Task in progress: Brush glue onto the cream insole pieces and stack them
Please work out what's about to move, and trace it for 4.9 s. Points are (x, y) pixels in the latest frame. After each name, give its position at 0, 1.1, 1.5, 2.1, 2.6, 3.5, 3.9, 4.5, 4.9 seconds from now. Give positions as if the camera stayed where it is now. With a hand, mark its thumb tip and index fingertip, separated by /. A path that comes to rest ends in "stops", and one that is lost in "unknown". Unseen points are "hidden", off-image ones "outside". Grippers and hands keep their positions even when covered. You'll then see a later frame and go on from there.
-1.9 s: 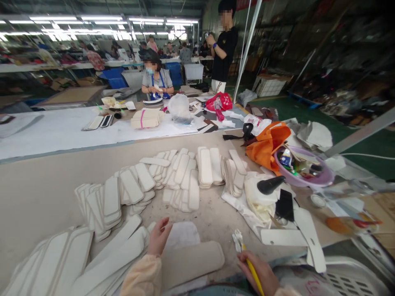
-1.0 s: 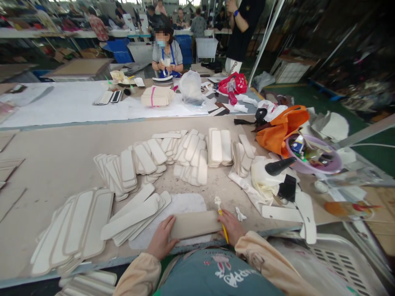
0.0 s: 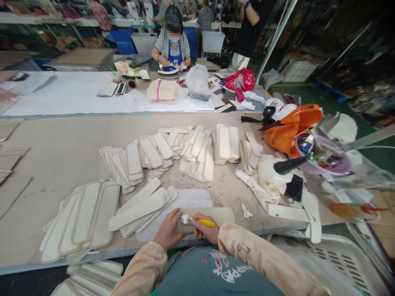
yellow-handled glue brush: (200, 221) (213, 224) (212, 225) (223, 225) (214, 223) (200, 227) (204, 225) (194, 225) (225, 215)
right hand: (192, 220)/(193, 227) (206, 222)/(205, 229) (206, 224)/(205, 229) (220, 224)/(219, 226) (208, 222)/(207, 227) (193, 227)/(192, 231) (195, 226)/(195, 232) (189, 226)/(188, 230) (218, 212)/(217, 217)

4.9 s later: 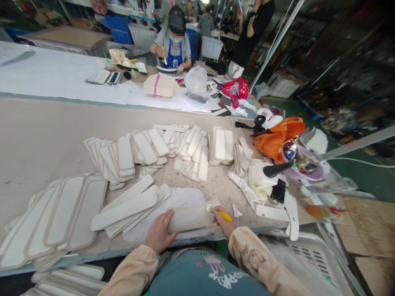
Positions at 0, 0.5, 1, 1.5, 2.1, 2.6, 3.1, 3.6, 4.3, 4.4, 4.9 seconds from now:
yellow-handled glue brush: (220, 213) (213, 215) (208, 228) (227, 214) (226, 219) (230, 223) (229, 224) (229, 222) (235, 226) (233, 226) (224, 221)
narrow cream insole strip: (125, 210) (125, 210) (125, 210) (125, 210) (125, 210) (126, 209) (127, 209) (191, 225) (201, 234) (199, 229) (196, 223)
left hand: (174, 230)/(175, 212) (174, 229)/(175, 212) (174, 229)/(175, 212) (174, 230)/(174, 212) (171, 239)/(174, 213) (148, 211)/(148, 201) (143, 207)/(147, 205) (175, 218)/(177, 218) (180, 241)/(176, 244) (177, 230)/(174, 231) (170, 223)/(169, 219)
right hand: (213, 210)/(212, 215) (207, 214)/(205, 218) (204, 228)/(203, 230) (222, 211)/(218, 213) (220, 218)/(218, 216) (224, 223)/(222, 219) (224, 224)/(221, 221) (220, 227)/(221, 223) (228, 226)/(231, 229) (227, 224)/(228, 227) (223, 218)/(221, 221)

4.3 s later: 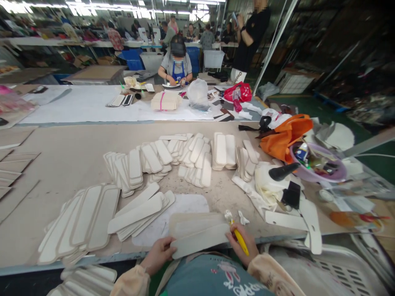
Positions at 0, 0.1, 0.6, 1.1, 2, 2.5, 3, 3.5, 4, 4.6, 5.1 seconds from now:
yellow-handled glue brush: (236, 233) (235, 233) (227, 227) (226, 225) (225, 221) (225, 221) (214, 232) (224, 229) (230, 224) (223, 219) (224, 219)
narrow cream insole strip: (201, 240) (199, 235) (198, 229) (198, 229) (198, 228) (198, 228) (198, 230) (197, 227) (204, 227) (198, 224) (201, 223)
left hand: (181, 246)/(178, 250) (178, 236)/(177, 237) (173, 229)/(173, 225) (173, 228)/(173, 222) (173, 228)/(173, 223) (173, 228)/(173, 223) (174, 227)/(173, 223) (174, 227)/(173, 225) (184, 223)/(180, 225) (187, 208)/(184, 209) (182, 196)/(182, 193)
right hand: (228, 233)/(232, 235) (228, 231)/(230, 234) (225, 225)/(224, 228) (225, 223)/(223, 226) (225, 223)/(221, 222) (227, 224)/(221, 221) (214, 235)/(211, 235) (223, 235)/(218, 230) (226, 227)/(223, 223) (216, 230)/(219, 220) (216, 226)/(221, 223)

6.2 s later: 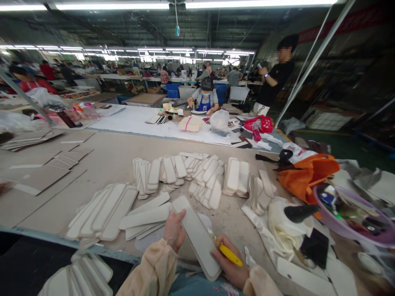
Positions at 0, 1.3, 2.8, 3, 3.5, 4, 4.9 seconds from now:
yellow-handled glue brush: (225, 249) (222, 235) (219, 232) (218, 233) (218, 230) (219, 227) (214, 228)
wide beige insole backing piece: (197, 238) (197, 227) (196, 223) (196, 224) (196, 221) (198, 220) (195, 222)
narrow cream insole strip: (197, 238) (197, 226) (197, 223) (196, 223) (196, 221) (198, 219) (195, 221)
left hand: (187, 210)/(186, 206) (190, 204)/(189, 199) (190, 201)/(188, 197) (189, 202)/(187, 197) (188, 200)/(185, 198) (191, 196)/(189, 193) (189, 198)/(187, 196)
right hand: (214, 251)/(220, 251) (210, 242)/(218, 238) (209, 237)/(215, 234) (209, 236)/(215, 234) (210, 230)/(214, 232) (207, 228)/(213, 228) (202, 232)/(210, 230)

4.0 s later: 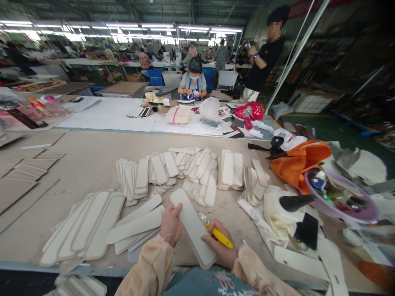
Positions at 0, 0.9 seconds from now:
right hand: (204, 236)/(211, 234) (199, 242)/(208, 238)

